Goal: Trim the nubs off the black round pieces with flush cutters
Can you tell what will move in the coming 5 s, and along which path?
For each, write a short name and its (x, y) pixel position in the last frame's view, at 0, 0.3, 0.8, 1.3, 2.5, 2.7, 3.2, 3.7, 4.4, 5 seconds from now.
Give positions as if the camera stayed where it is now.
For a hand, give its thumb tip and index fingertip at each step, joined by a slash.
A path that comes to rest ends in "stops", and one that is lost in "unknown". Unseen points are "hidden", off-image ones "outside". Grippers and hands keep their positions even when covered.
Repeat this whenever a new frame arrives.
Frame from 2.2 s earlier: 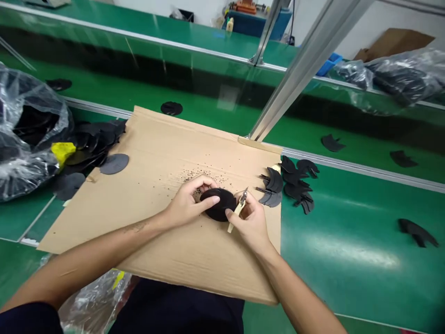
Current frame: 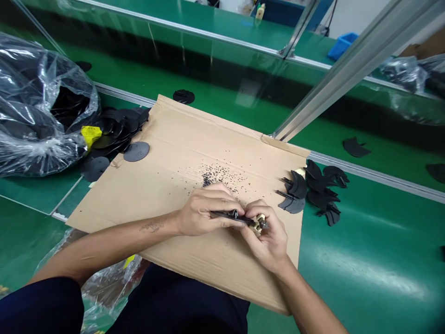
flush cutters with cream handles: (259, 224) (266, 219) (281, 201) (252, 205) (246, 209) (251, 199) (252, 199) (252, 199) (244, 205) (246, 206)
black round plastic assembly: (232, 216) (235, 210) (229, 193) (229, 190) (234, 197) (239, 206) (239, 198) (243, 205) (240, 191) (243, 195)
left hand: (244, 223)/(252, 214) (242, 218)/(255, 204) (237, 197)/(241, 179) (229, 184)/(232, 172) (228, 192)/(235, 178) (230, 204)/(238, 188) (232, 196)/(236, 182) (235, 198)/(239, 180) (234, 184)/(232, 176) (235, 184)/(230, 178)
right hand: (242, 217)/(246, 216) (245, 213)/(251, 210) (290, 189)/(265, 184) (241, 209)/(245, 191) (245, 209)/(240, 196) (252, 198)/(251, 188) (250, 197)/(255, 186) (251, 197)/(256, 186) (240, 204)/(244, 190) (251, 204)/(247, 190)

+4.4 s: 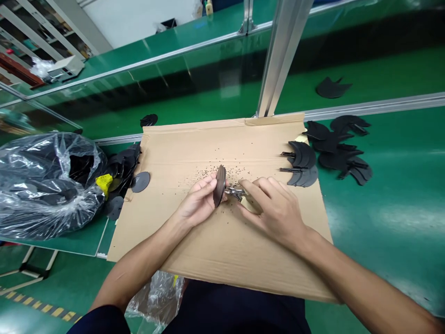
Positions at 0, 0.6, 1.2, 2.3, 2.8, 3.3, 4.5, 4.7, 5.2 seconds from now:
flush cutters with cream handles: (243, 198) (245, 198) (251, 191) (254, 203) (243, 217) (238, 213) (232, 211) (230, 209) (234, 208)
black round plastic assembly: (220, 186) (220, 189) (215, 196) (236, 182) (247, 194) (241, 190) (185, 119) stops
black crescent piece with stem: (332, 89) (332, 89) (332, 89) (332, 89) (332, 89) (332, 89) (332, 89) (349, 90) (372, 87)
left hand: (222, 181)/(222, 174) (223, 181)/(220, 177) (218, 183)/(222, 178) (225, 185)/(212, 186) (228, 205)/(225, 196) (227, 189)/(230, 187) (323, 130)/(319, 132) (320, 103)/(325, 96) (326, 96)/(341, 86)
right hand: (239, 198)/(239, 183) (250, 194)/(240, 182) (252, 188)/(247, 177) (240, 207)/(235, 188) (238, 212)/(235, 200) (240, 207)/(234, 196) (236, 220)/(237, 206) (235, 219)/(237, 202) (240, 215)/(241, 203)

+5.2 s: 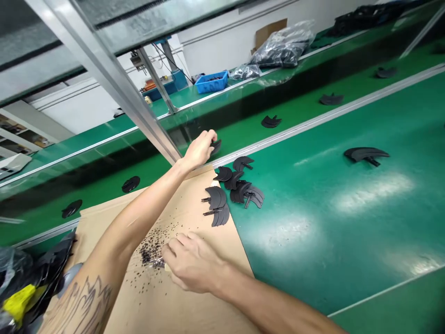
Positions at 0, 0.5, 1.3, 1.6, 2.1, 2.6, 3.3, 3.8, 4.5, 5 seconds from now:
flush cutters with cream handles: (161, 263) (176, 234) (167, 235) (171, 238) (162, 248) (157, 265) (161, 262) (159, 261) (158, 258) (160, 254)
black crescent piece with stem: (216, 147) (145, 244) (143, 256) (151, 259) (135, 272) (121, 275) (127, 275) (123, 283) (119, 276) (122, 272)
flat black plastic disc: (72, 276) (72, 276) (92, 243) (150, 244) (154, 259) (147, 265) (152, 267) (150, 274) (146, 269) (149, 263)
left hand: (211, 148)/(216, 141) (145, 241)/(145, 232) (81, 245)/(89, 241) (143, 241)/(145, 231) (144, 256)/(149, 244) (134, 277)/(143, 256) (141, 270)/(142, 256) (137, 275)/(141, 267) (111, 270)/(143, 260) (117, 282)/(145, 250)
right hand: (168, 269)/(168, 255) (158, 244)/(159, 229) (146, 247)/(167, 242) (153, 247)/(166, 243) (141, 261)/(157, 253) (148, 268)/(143, 269) (155, 262)/(148, 265) (144, 271)/(152, 265) (144, 263)/(147, 263) (143, 259)/(152, 259)

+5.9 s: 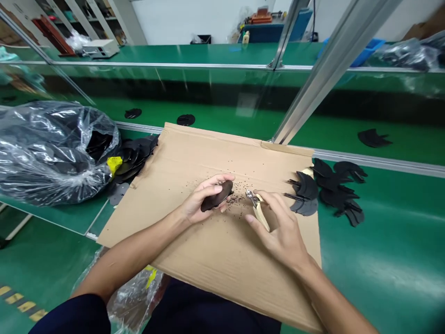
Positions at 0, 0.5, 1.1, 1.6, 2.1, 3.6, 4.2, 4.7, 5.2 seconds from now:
flush cutters with cream handles: (258, 209) (250, 214) (257, 209) (256, 209) (251, 212) (254, 210) (268, 208) (237, 229) (246, 217)
black crescent piece with stem: (217, 196) (216, 200) (216, 205) (220, 188) (218, 196) (215, 196) (229, 194) (234, 207) (227, 139)
flat black plastic disc: (218, 194) (218, 198) (218, 203) (220, 187) (218, 195) (215, 195) (226, 191) (232, 207) (227, 139)
left hand: (225, 186)/(232, 178) (226, 193)/(236, 182) (228, 198)/(235, 191) (225, 179)/(223, 176) (229, 195)/(231, 187) (227, 193)/(228, 186) (233, 190)/(229, 185) (236, 196)/(239, 198) (224, 135)/(228, 135)
right hand: (246, 213)/(251, 192) (244, 220)/(241, 201) (255, 210)/(250, 197) (250, 207)/(253, 193) (245, 213)/(249, 200) (254, 208)/(253, 199) (258, 211)/(253, 196) (243, 226)/(241, 222) (254, 219)/(251, 210)

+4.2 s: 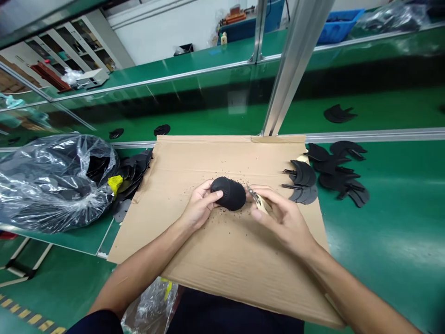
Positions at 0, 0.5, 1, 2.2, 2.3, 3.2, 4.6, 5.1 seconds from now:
flush cutters with cream handles: (260, 202) (235, 228) (242, 215) hidden hidden (257, 213) (244, 227) (255, 224)
black crescent piece with stem: (229, 194) (236, 206) (219, 142) (188, 131) stops
flat black plastic disc: (225, 192) (234, 206) (219, 142) (188, 131) stops
black crescent piece with stem: (339, 114) (339, 114) (339, 114) (339, 114) (339, 114) (244, 176) (232, 200) (235, 207)
left hand: (225, 190)/(222, 185) (227, 195)/(232, 196) (211, 138)/(215, 138) (342, 144)/(337, 135) (340, 142)/(333, 131) (216, 175)/(232, 176) (226, 191)/(228, 180) (216, 193)/(229, 190)
right hand: (250, 206)/(245, 192) (240, 224)/(238, 220) (250, 216)/(245, 206) (233, 232)/(238, 225) (233, 231)/(236, 227) (246, 218)/(242, 199) (237, 236)/(231, 214) (251, 232)/(237, 219)

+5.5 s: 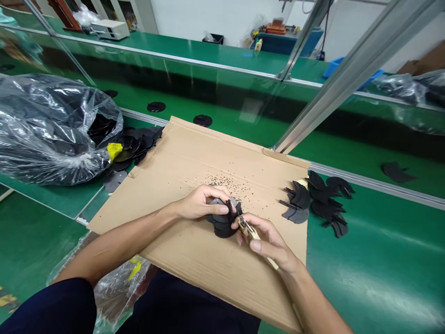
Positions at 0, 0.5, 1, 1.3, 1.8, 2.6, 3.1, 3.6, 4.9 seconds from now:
flush cutters with cream handles: (252, 234) (229, 238) (242, 225) (261, 217) (262, 215) (253, 218) (247, 222) (239, 225) (248, 224)
black crescent piece with stem: (227, 220) (227, 201) (238, 194) (245, 194) (242, 195) (239, 197) (237, 198) (234, 201) (228, 201)
flat black plastic disc: (215, 213) (212, 199) (219, 201) (219, 186) (218, 167) (228, 195) (226, 195) (227, 199) (222, 199)
left hand: (232, 209)/(234, 209) (229, 187)/(224, 192) (230, 186)/(232, 192) (222, 178)/(221, 168) (205, 167)/(211, 170) (224, 194)/(231, 181) (229, 193)/(231, 183) (229, 204)/(238, 188) (228, 198)/(237, 189)
right hand: (250, 240)/(233, 226) (226, 239)/(222, 220) (236, 224)/(237, 200) (253, 214)/(247, 196) (259, 205)/(244, 195) (244, 217)/(237, 201) (238, 225)/(234, 202) (233, 228)/(230, 205) (241, 229)/(230, 206)

